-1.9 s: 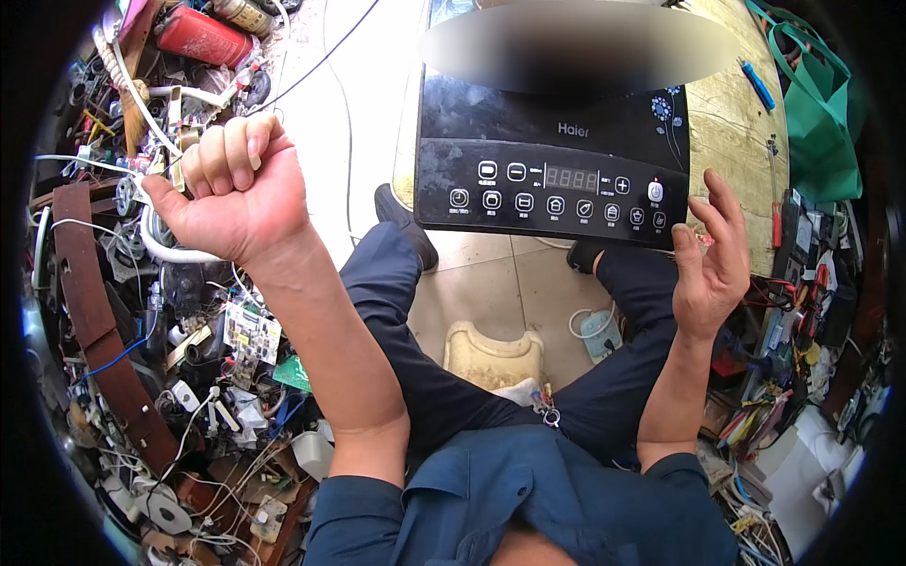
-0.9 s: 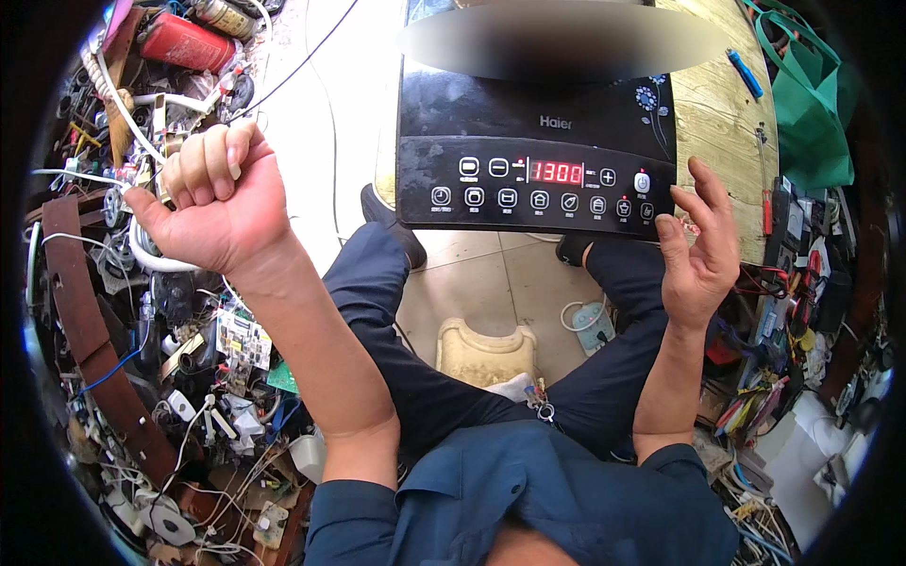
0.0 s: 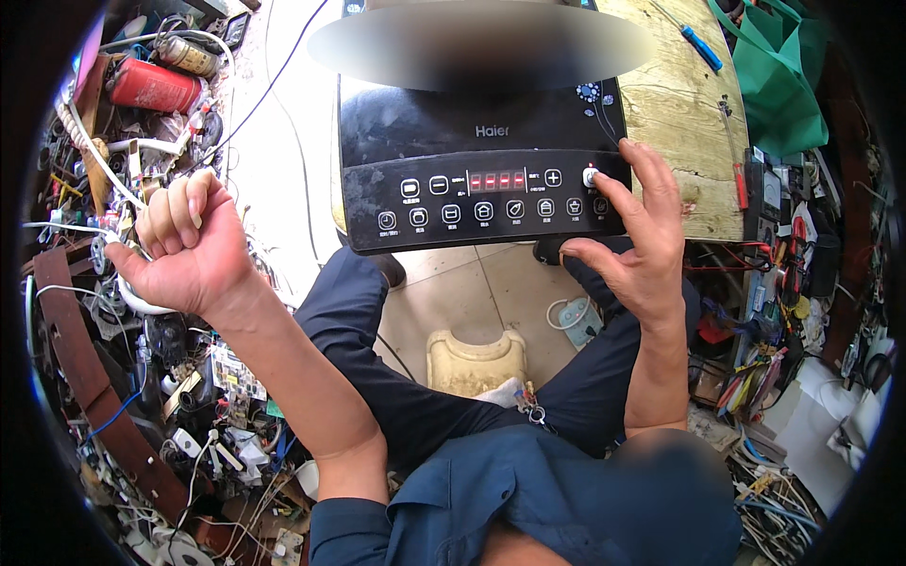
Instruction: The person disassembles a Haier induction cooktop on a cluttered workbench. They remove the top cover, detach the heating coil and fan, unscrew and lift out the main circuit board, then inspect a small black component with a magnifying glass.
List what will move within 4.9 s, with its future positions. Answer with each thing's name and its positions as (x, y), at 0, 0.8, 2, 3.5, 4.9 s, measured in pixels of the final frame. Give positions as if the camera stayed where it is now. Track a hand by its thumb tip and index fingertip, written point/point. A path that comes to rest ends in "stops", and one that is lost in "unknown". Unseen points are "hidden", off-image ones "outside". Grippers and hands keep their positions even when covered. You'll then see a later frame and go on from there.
left hand: (108, 241)/(159, 256) (120, 233)/(174, 246) (150, 177)/(203, 206) (173, 138)/(228, 175) (167, 152)/(221, 183)

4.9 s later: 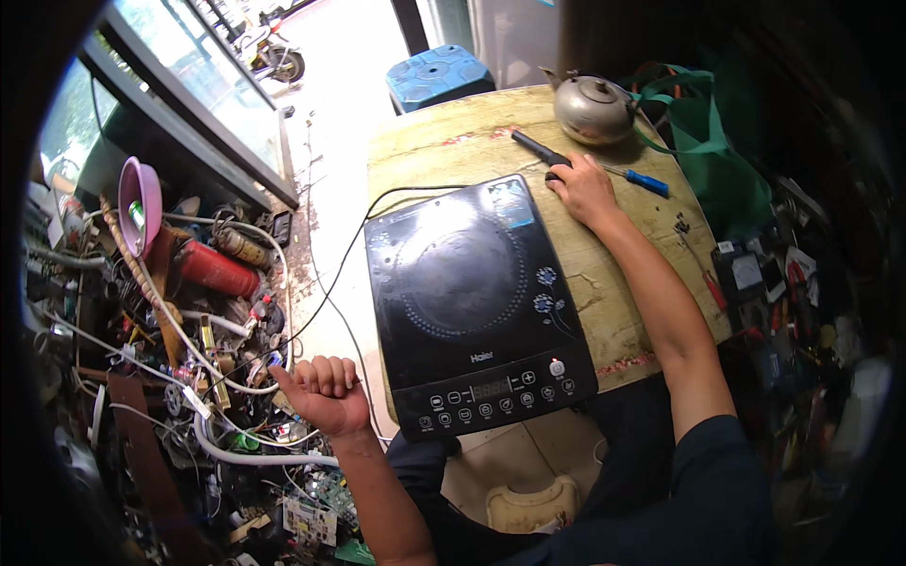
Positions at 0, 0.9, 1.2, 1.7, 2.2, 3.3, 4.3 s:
black electric screwdriver: (545, 153) (634, 203) (634, 203) (621, 211) (642, 212) hidden hidden
small black square component: hidden (647, 243) (667, 298) hidden hidden hidden hidden
left hand: (267, 367)/(311, 393) (267, 359)/(309, 389) (261, 368)/(303, 396) (260, 371)/(301, 399) (270, 373)/(313, 403) (290, 367)/(321, 389) (222, 412)/(207, 418)
right hand: (551, 185)/(554, 173) (642, 249)/(649, 241) (662, 301)/(669, 290) (638, 254)/(643, 232) (659, 237)/(659, 224) (625, 180)/(624, 168) (281, 437)/(269, 427)

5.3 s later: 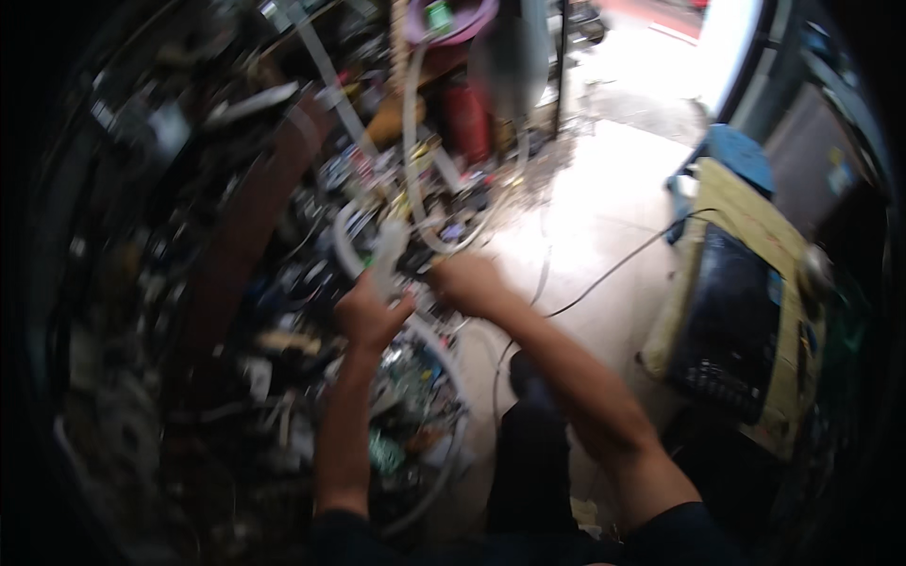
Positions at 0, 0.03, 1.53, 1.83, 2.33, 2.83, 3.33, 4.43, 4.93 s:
black Haier cooktop top cover: (729, 323) (729, 323) (729, 324) (725, 324) (724, 321) (760, 330) (837, 292) (807, 350) (806, 353)
black cooktop base with fan: hidden hidden hidden hidden hidden (728, 404) (728, 404) (704, 329) (704, 328)
white power strip: (388, 255) (395, 253) (326, 227) stops
black power cord with plug: (595, 286) (596, 290) (607, 418) stops
left hand: (408, 294)/(375, 268) (403, 290)/(371, 270) (678, 316)/(666, 312) (674, 313)/(672, 314) (670, 306)/(668, 303) (761, 334)/(760, 301) (839, 352)/(840, 335) (664, 299)/(659, 283) (666, 299)/(662, 283)
right hand: (443, 295)/(443, 293) (454, 289)/(454, 288) (751, 392)/(752, 390) (756, 375)/(748, 371) (749, 377)/(745, 371) (762, 387)/(749, 378) (792, 415)/(786, 382) (804, 412)/(815, 395) (803, 412)/(813, 396)

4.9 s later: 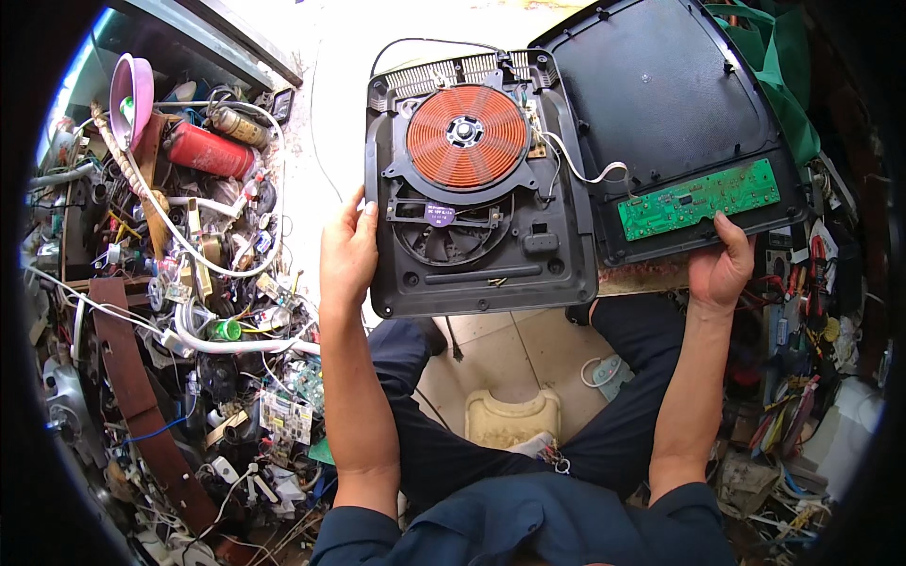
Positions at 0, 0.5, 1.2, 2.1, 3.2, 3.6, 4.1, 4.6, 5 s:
black electric screwdriver: hidden hidden hidden hidden (737, 216) (706, 252) (715, 249) stops
black Haier cooktop top cover: (672, 127) (671, 127) (652, 109) (651, 117) stops
black cooktop base with fan: (477, 184) (477, 188) (469, 186) (457, 185) (470, 196) (491, 197) (497, 206) stops
left hand: (373, 205)/(370, 184) (373, 212)/(361, 190) (372, 217)/(362, 197) (362, 208)/(355, 193) (375, 217)/(367, 202) (398, 224)/(387, 206) (378, 204)/(362, 188) (413, 205)/(406, 170) (415, 206)/(413, 166)
right hand: (723, 219)/(732, 185) (719, 217)/(727, 184) (677, 191)/(679, 169) (762, 220)/(748, 195) (742, 246)/(753, 235) (715, 289)/(726, 278) (716, 284)/(734, 270) (572, 195)/(572, 163) (569, 191)/(563, 152)

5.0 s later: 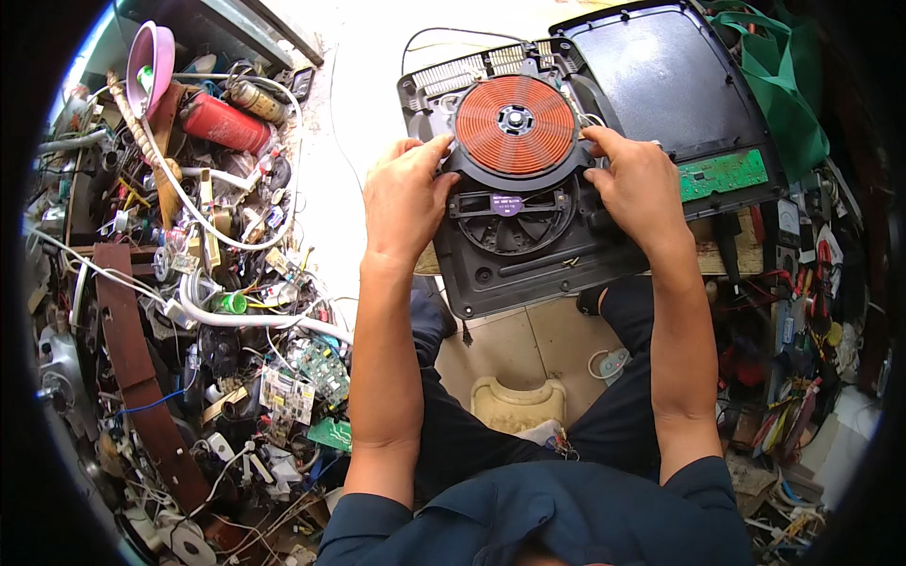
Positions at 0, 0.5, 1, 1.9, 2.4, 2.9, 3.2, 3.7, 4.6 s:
round copper heating coil: (515, 122) (515, 122) (514, 122) (510, 101) (490, 86) (487, 75) (487, 76) (484, 80) (381, 83)
left hand: (448, 174)/(451, 135) (449, 172)/(449, 136) (450, 171)/(452, 134) (454, 151)/(449, 145) (431, 133)/(428, 130) (432, 132)/(428, 130) (430, 135)/(429, 130) (433, 135)/(430, 134) (365, 116)/(362, 123)
right hand: (598, 172)/(594, 134) (595, 162)/(588, 122) (595, 162)/(588, 129) (593, 106)/(591, 91) (571, 126)/(571, 108) (553, 127)/(555, 116) (551, 122)/(558, 116) (552, 118)/(559, 114) (594, 131)/(598, 116)

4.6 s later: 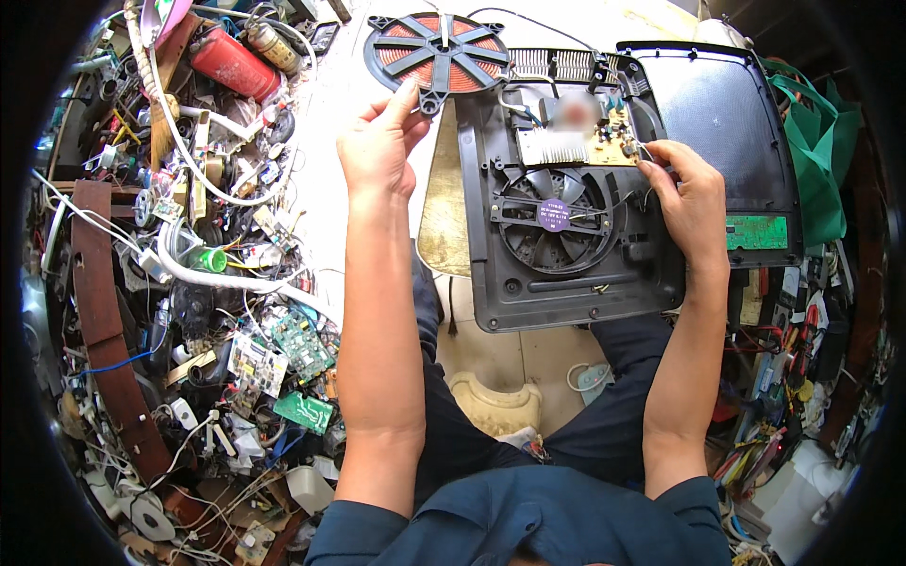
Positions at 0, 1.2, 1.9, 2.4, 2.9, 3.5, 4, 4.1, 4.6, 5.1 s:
round copper heating coil: (437, 52) (435, 62) (433, 60) (423, 53) (422, 50) (429, 48) (411, 17) (422, 19) (385, 18) (400, 32)
left hand: (412, 85)/(405, 92) (387, 107)/(395, 113) (387, 105)/(396, 109) (381, 98)/(387, 97) (377, 84)/(382, 79) (380, 79)/(386, 78) (360, 40)/(369, 55) (361, 36)/(372, 51) (341, 24)/(337, 54) (355, 64)/(331, 72)
right hand: (649, 163)/(655, 148) (574, 240)/(582, 214) (569, 244)/(577, 226) (585, 251)/(602, 234) (758, 307)/(763, 302) (744, 281)/(749, 273) (730, 272)/(728, 271) (731, 273)/(726, 273) (720, 308)/(728, 298) (731, 317)/(739, 303)

